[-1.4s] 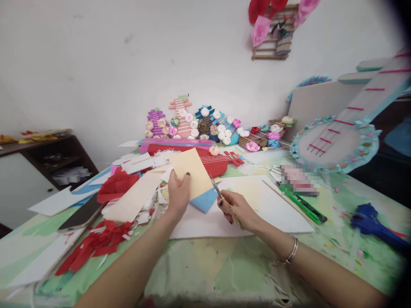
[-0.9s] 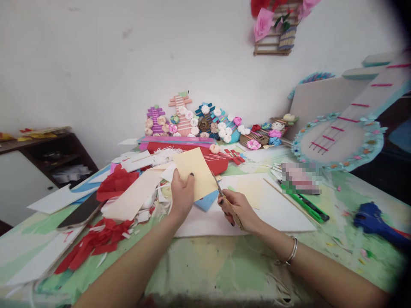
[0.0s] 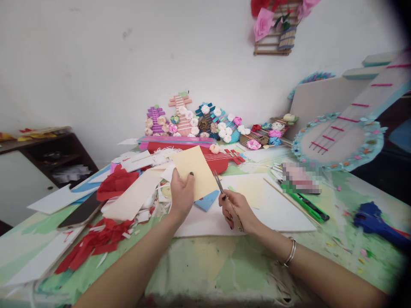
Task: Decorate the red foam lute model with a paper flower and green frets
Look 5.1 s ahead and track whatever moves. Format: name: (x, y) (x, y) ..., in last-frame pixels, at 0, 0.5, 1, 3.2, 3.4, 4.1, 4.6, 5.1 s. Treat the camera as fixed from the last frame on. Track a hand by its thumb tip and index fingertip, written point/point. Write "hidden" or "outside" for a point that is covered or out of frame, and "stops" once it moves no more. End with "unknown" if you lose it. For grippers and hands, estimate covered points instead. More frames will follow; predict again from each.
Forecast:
pale yellow paper rectangle: (196, 173) (195, 173) (193, 171) (215, 185) (215, 185) (218, 188) (220, 190) (222, 193)
gold-handled scissors: (225, 198) (225, 201) (226, 198) hidden (233, 195) (235, 194) (236, 194) (238, 193)
left hand: (194, 172)/(189, 167) (194, 173)/(190, 167) (194, 170)/(189, 166) (213, 182)/(210, 177) (215, 183)/(211, 177) (218, 185)/(213, 179) (220, 187)/(216, 179) (223, 189)/(217, 180)
right hand: (218, 196)/(221, 206) (221, 206)/(223, 207) (220, 202)/(223, 206) unknown

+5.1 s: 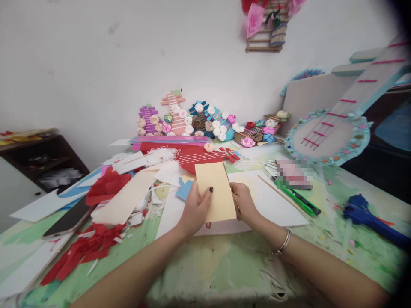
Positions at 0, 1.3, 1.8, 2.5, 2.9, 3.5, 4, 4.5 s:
pale yellow paper rectangle: (215, 192) (189, 171) (188, 171) (187, 172) (187, 172) (186, 172) (187, 173) (191, 174)
gold-handled scissors: (232, 192) (224, 192) (220, 201) stops
left hand: (216, 188)/(210, 179) (186, 169)/(184, 164) (185, 171)/(184, 169) (186, 171)/(184, 170) (186, 171)/(183, 168) (185, 171)/(183, 170) (186, 171)/(184, 170) (188, 173)/(186, 171)
right hand: (223, 191)/(221, 199) (215, 191)/(215, 202) (207, 200)/(215, 210) (208, 199)/(212, 214) stops

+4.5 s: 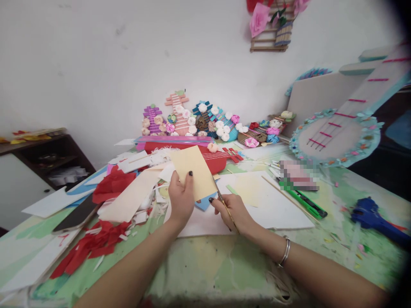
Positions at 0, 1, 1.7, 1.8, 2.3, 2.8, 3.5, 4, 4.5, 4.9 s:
pale yellow paper rectangle: (195, 174) (200, 177) (202, 178) (202, 178) (204, 179) (206, 181) (210, 184) (210, 184) (203, 179) (201, 177)
gold-handled scissors: (223, 202) (225, 200) (227, 201) (227, 202) (227, 202) (229, 203) (231, 199) (231, 198) (232, 192) (235, 188)
left hand: (192, 172)/(190, 171) (199, 175)/(196, 174) (201, 177)/(199, 175) (202, 177)/(199, 176) (203, 177)/(200, 177) (205, 179)/(202, 178) (210, 182)/(206, 181) (210, 183)/(206, 180) (201, 177)/(199, 173) (195, 174)/(197, 171)
right hand: (212, 200)/(217, 214) (213, 199)/(218, 212) (209, 206)/(222, 212) (208, 206)/(220, 212) (209, 207)/(217, 212) (212, 204)/(212, 212) (224, 204)/(219, 208) (226, 205)/(222, 210) (221, 193)/(224, 202) (222, 184)/(223, 192)

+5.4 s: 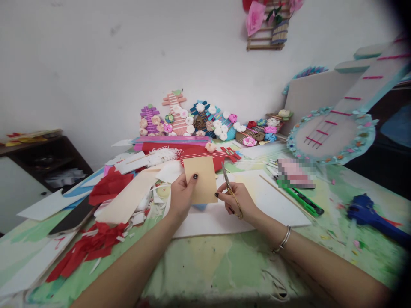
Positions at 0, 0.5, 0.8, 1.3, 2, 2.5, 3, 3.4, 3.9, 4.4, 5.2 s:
pale yellow paper rectangle: (200, 180) (200, 192) (200, 192) (199, 195) (203, 183) (214, 187) (220, 194) (218, 194) (219, 184) (215, 197) (220, 194)
gold-handled scissors: (231, 192) (236, 188) (235, 189) (234, 193) (242, 179) (245, 180) stops
blue paper sheet: (200, 206) (200, 206) (200, 206) (200, 206) (200, 206) (200, 206) (200, 206) (200, 206) (182, 201) (180, 204) (180, 204)
left hand: (198, 174)/(200, 172) (203, 180)/(202, 180) (202, 181)/(201, 183) (202, 183)/(201, 186) (203, 181)/(202, 174) (203, 188)/(211, 187) (223, 213)/(224, 214) (220, 209)/(219, 215) (213, 188)/(201, 173) (208, 186)/(206, 184) (219, 209)/(216, 215)
right hand: (216, 194)/(219, 195) (221, 192)/(225, 197) (224, 197)/(224, 199) (223, 200)/(225, 202) (245, 187)/(242, 179) (226, 200)/(220, 186) (233, 205)/(227, 213) (235, 206)/(231, 210) (243, 181)/(247, 183) (238, 194)/(234, 194) (237, 207)/(231, 211)

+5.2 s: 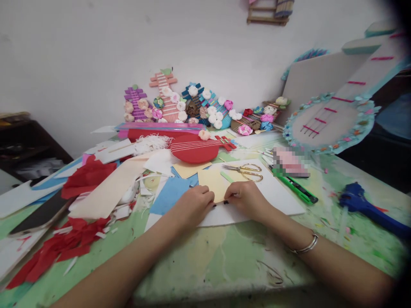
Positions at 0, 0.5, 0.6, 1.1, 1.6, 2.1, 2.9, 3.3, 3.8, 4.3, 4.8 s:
left hand: (212, 200)/(210, 207) (212, 199)/(211, 204) (211, 200)/(211, 206) (208, 198)/(207, 206) (216, 198)/(218, 202) (219, 199)/(216, 203) (216, 194)/(214, 200) (212, 195)/(215, 200) (211, 194)/(214, 199) (206, 200)/(210, 203) (205, 202)/(212, 205)
right hand: (232, 197)/(225, 202) (231, 197)/(223, 201) (231, 197)/(223, 200) (227, 197)/(224, 200) (227, 194)/(224, 198) (229, 194)/(225, 198) (223, 194)/(221, 200) (221, 195)/(220, 201) (221, 194)/(219, 200) (227, 201)/(221, 203) (227, 203)/(219, 205)

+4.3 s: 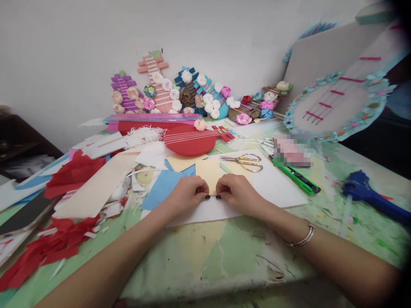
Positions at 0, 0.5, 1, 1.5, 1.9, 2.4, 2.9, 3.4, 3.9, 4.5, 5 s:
left hand: (203, 194)/(206, 197) (201, 196)/(209, 199) (203, 196)/(210, 201) (206, 197)/(210, 201) (203, 199)/(204, 201) (200, 200)/(199, 203) (204, 202)/(200, 204) (203, 201)/(200, 203) (203, 196)/(201, 198) (207, 194)/(207, 197) (205, 191)/(204, 196)
right hand: (225, 194)/(218, 197) (225, 196)/(216, 199) (224, 196)/(217, 200) (224, 196)/(218, 200) (222, 197)/(221, 198) (222, 197)/(220, 198) (222, 198)/(220, 199) (223, 194)/(222, 197) (223, 188)/(222, 193) (223, 189)/(223, 193) (216, 192)/(216, 197)

